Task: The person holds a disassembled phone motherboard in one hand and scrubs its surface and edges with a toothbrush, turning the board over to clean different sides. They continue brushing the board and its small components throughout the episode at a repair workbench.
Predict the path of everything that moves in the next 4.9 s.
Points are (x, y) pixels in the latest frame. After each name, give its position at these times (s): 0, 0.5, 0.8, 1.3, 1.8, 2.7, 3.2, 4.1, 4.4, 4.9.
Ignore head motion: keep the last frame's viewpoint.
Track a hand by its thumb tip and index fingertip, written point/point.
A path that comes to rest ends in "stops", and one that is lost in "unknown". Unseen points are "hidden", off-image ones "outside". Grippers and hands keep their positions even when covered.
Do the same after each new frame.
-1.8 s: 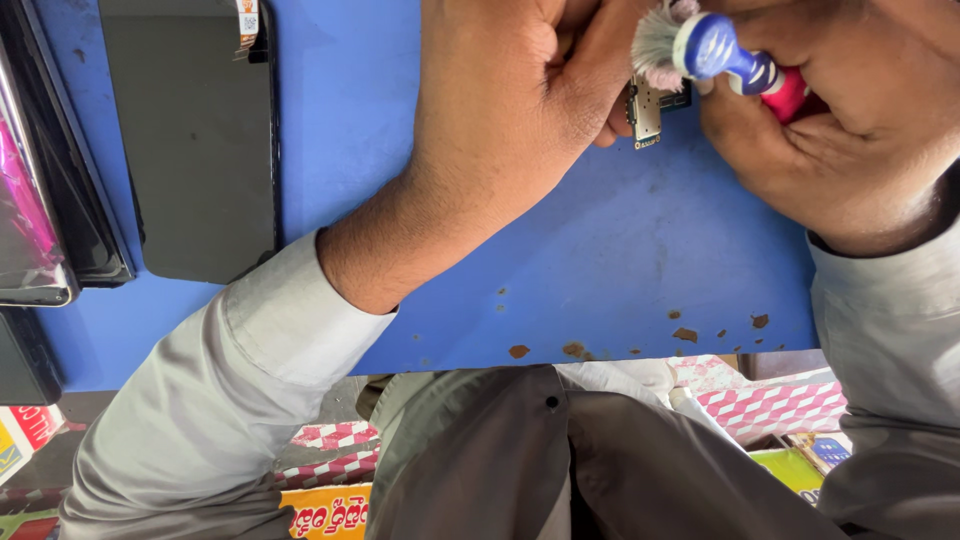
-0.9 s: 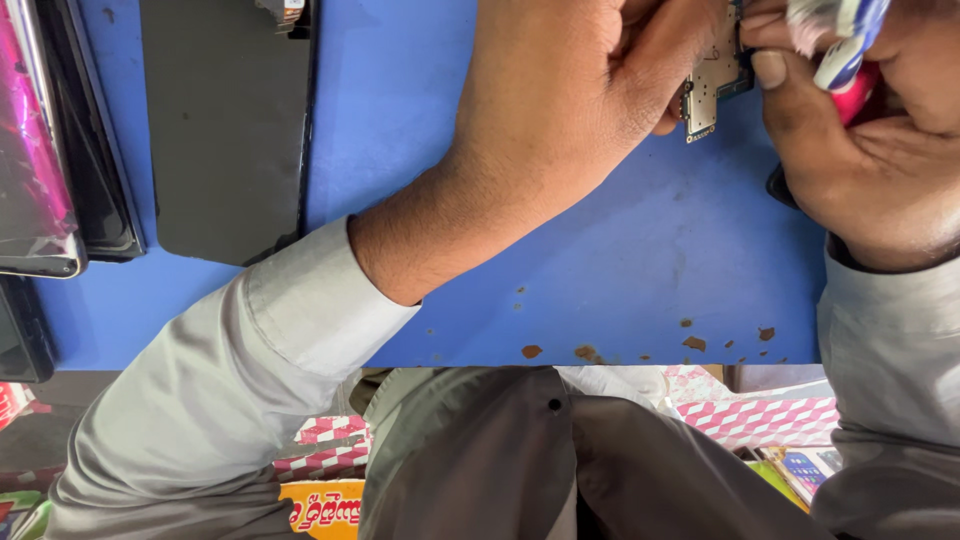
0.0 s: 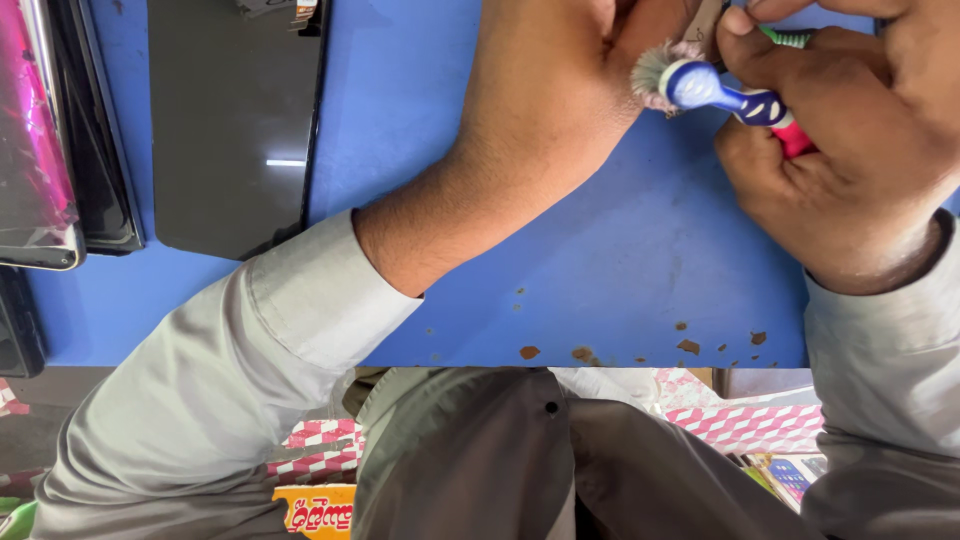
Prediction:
phone motherboard: (703, 23) (722, 37) (730, 45) (745, 45) (771, 18) (739, 50) (746, 50) (745, 47) (740, 48) (737, 54)
blue, white and pink toothbrush: (754, 106) (947, 43) (861, 23) (855, 21) (850, 19) (862, 25) (862, 26) (853, 16) stops
left hand: outside/(665, 38) outside (746, 5)/outside (759, 1)/outside (773, 11)/(711, 24) outside/(699, 11) (773, 18)/(707, 18) (773, 16)/(703, 21) (767, 15)/(705, 14) (767, 15)/(701, 11)
right hand: (781, 102)/(761, 82) (845, 37)/(866, 9) (767, 51)/(786, 39) (763, 55)/(775, 36) (753, 58)/(774, 56) (769, 61)/(776, 41) (763, 61)/(776, 45) (759, 50)/(772, 41) (751, 45)/(761, 36) (753, 49)/(763, 36)

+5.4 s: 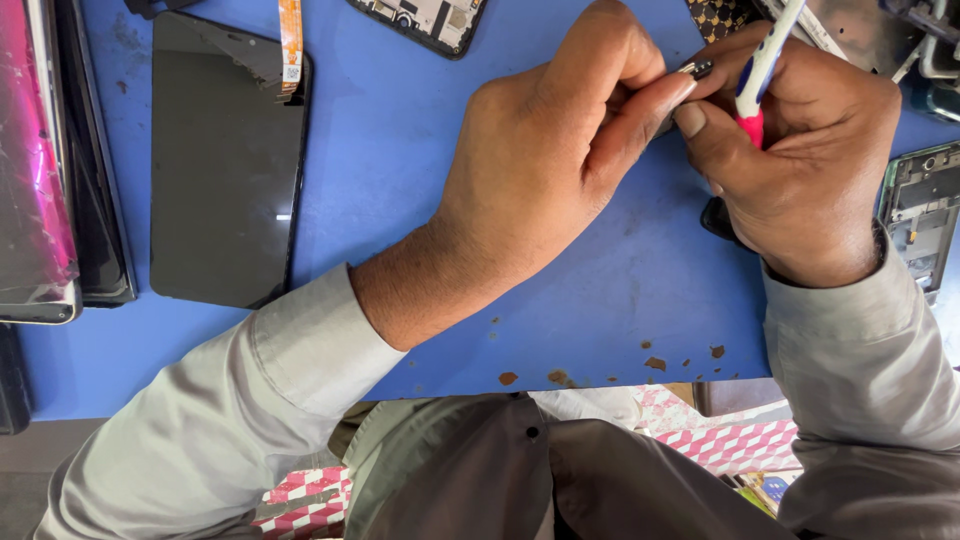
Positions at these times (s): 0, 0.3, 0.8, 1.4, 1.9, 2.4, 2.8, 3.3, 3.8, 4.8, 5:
phone motherboard: (681, 87) (651, 89) (651, 87) (665, 106) (666, 104) (656, 99) (663, 109) (672, 114) (659, 105) (679, 109) (681, 110)
blue, white and pink toothbrush: (762, 67) (780, 49) (742, 57) (770, 72) (777, 77) (773, 92) (770, 83) (775, 92) (778, 77) (791, 74) (792, 77)
left hand: (688, 82)/(628, 89) (650, 46)/(623, 28) (642, 89)/(632, 76) (661, 109)/(643, 99) (660, 108)/(643, 101) (651, 111)/(648, 98) (658, 112)/(651, 100) (659, 114)/(652, 101) (659, 114)/(651, 97) (674, 117)/(652, 111) (672, 123)/(650, 117)
right hand: (683, 96)/(692, 91) (704, 106)/(716, 59) (669, 108)/(686, 80) (675, 107)/(693, 87) (677, 107)/(700, 76) (668, 105)/(692, 87) (674, 113)/(689, 87) (676, 114)/(687, 94) (673, 119)/(695, 84) (678, 113)/(708, 90) (678, 110)/(706, 96)

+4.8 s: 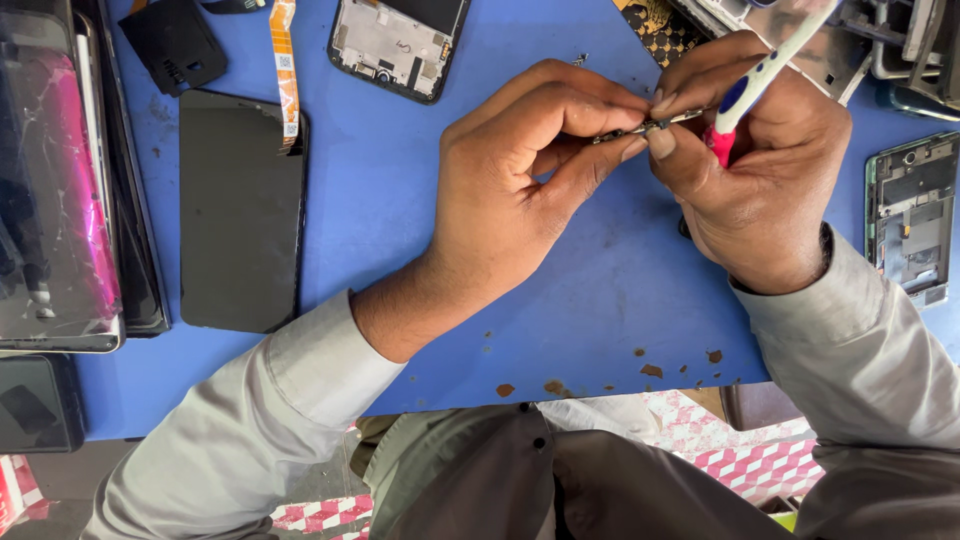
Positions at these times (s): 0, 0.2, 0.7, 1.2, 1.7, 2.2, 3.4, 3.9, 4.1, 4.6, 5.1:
phone motherboard: (646, 127) (649, 128) (651, 130) (644, 126) (638, 129) (635, 130) outside (545, 4) (545, 7) (536, 14) (546, 23)
blue, white and pink toothbrush: (750, 87) (751, 90) (752, 91) (745, 88) (739, 93) (734, 97) (629, 31) (611, 68) (634, 40) (609, 66) (616, 55)
left hand: (640, 136)/(618, 132) (639, 141)/(617, 137) (641, 137)/(619, 134) (634, 136)/(618, 137) (628, 140)/(615, 136) (623, 140)/(612, 136) outside (547, 8)/outside (545, 9)/outside (542, 19)/outside (545, 26)/outside
right hand: (649, 131)/(675, 107) (649, 128)/(674, 113) (648, 126)/(670, 111) (647, 127)/(660, 114) (647, 122)/(657, 110) (649, 129)/(656, 119) (666, 83)/(656, 40) (655, 105)/(628, 71) (665, 89)/(649, 57) (648, 106)/(624, 67) (649, 105)/(628, 60)

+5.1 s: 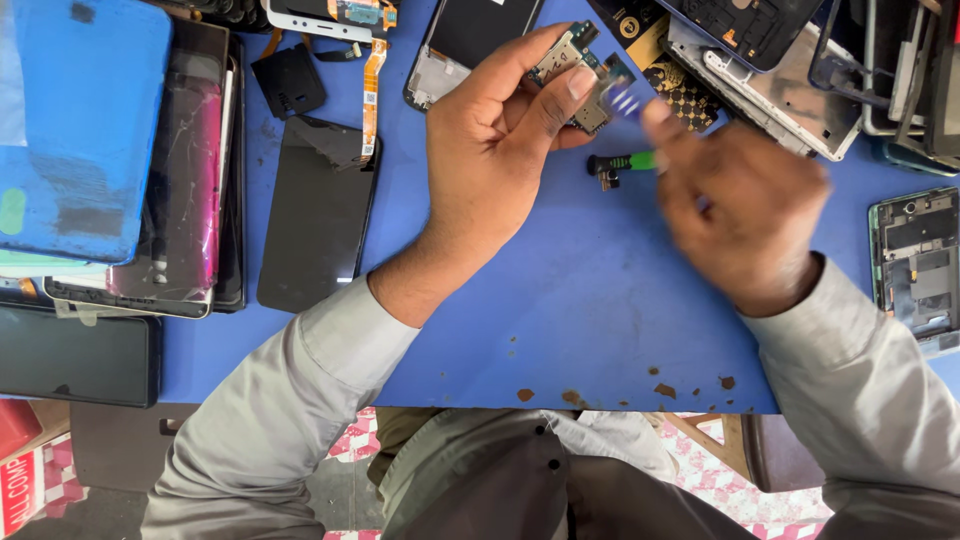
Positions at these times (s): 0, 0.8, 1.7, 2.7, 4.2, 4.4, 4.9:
phone motherboard: (581, 79) (575, 72) (585, 81) (639, 72) (646, 75) (636, 72) (626, 45)
blue, white and pink toothbrush: (639, 108) (658, 93) (672, 82) (643, 107) (629, 133) (690, 92) (645, 116)
left hand: (580, 82)/(578, 40) (563, 67)/(551, 74) (574, 80)/(571, 83) (536, 70)/(599, 68) (573, 91)/(591, 117) (575, 85)/(597, 104) (561, 93)/(589, 93)
right hand: (668, 151)/(649, 111) (680, 138)/(668, 89) (683, 134)/(676, 97) (672, 145)/(665, 105) (660, 157)/(654, 125) (693, 133)/(696, 96) (670, 148)/(666, 102)

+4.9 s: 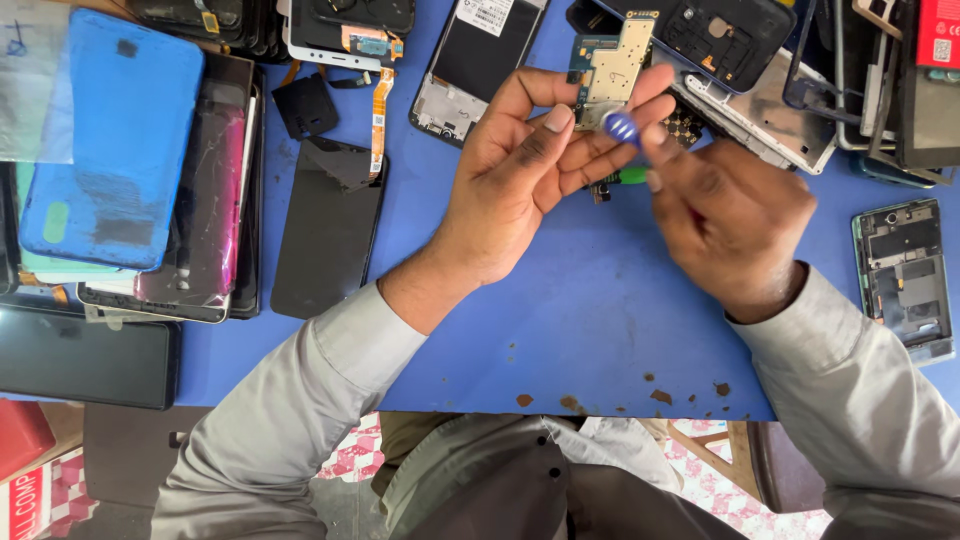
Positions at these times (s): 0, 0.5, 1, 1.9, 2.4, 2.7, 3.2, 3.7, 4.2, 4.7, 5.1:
phone motherboard: (612, 71) (600, 71) (613, 75) (633, 121) (623, 110) (617, 108) (608, 110) (607, 110) (609, 111) (612, 109) (594, 105)
blue, white and pink toothbrush: (634, 135) (662, 121) (625, 140) (648, 130) (612, 156) (611, 151) (661, 155) (662, 149) (651, 154) (634, 166) (649, 156)
left hand: (554, 115)/(581, 114) (568, 119)/(611, 65) (578, 133)/(623, 80) (612, 163)/(626, 81) (604, 152)/(623, 93) (601, 156)/(610, 93) (597, 157)/(601, 72) (588, 156)/(599, 77) (588, 156)/(597, 78) (589, 154)/(600, 82) (585, 146)/(579, 73)
right hand: (660, 165)/(653, 122) (674, 160)/(674, 104) (652, 164)/(642, 123) (666, 164)/(668, 116) (648, 180)/(638, 142) (644, 178)/(632, 135) (668, 174)/(676, 121) (661, 172)/(665, 123) (658, 173)/(665, 115) (648, 184)/(647, 131) (650, 173)/(651, 115)

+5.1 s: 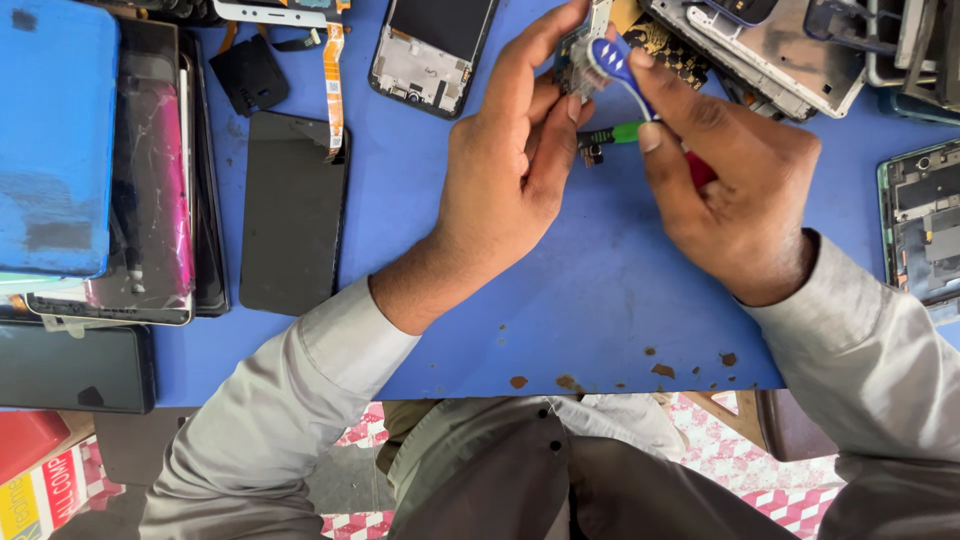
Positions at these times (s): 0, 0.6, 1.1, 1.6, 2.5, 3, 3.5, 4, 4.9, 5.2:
phone motherboard: (581, 51) (581, 46) (577, 62) (587, 71) (577, 57) (581, 60) (561, 49) (569, 57) (578, 55) (581, 65)
blue, white and pink toothbrush: (646, 108) (658, 98) (659, 91) (651, 100) (696, 64) (637, 103) (646, 105) (663, 104) (689, 90) (682, 107)
left hand: (573, 100)/(561, 13) (563, 87)/(570, 5) (567, 88)/(585, 26) (573, 102)/(586, 37) (565, 97)/(585, 40) (565, 95)/(588, 48) (542, 63)/(569, 27) (538, 62)/(582, 28) (544, 63)/(556, 65) (547, 63)/(561, 66)
right hand: (648, 127)/(647, 59) (668, 118)/(661, 63) (673, 119)/(664, 66) (655, 122)/(652, 54) (688, 83)/(698, 5) (667, 120)/(654, 51) (651, 116)/(641, 53) (669, 119)/(653, 65) (677, 113)/(680, 92) (663, 120)/(670, 98)

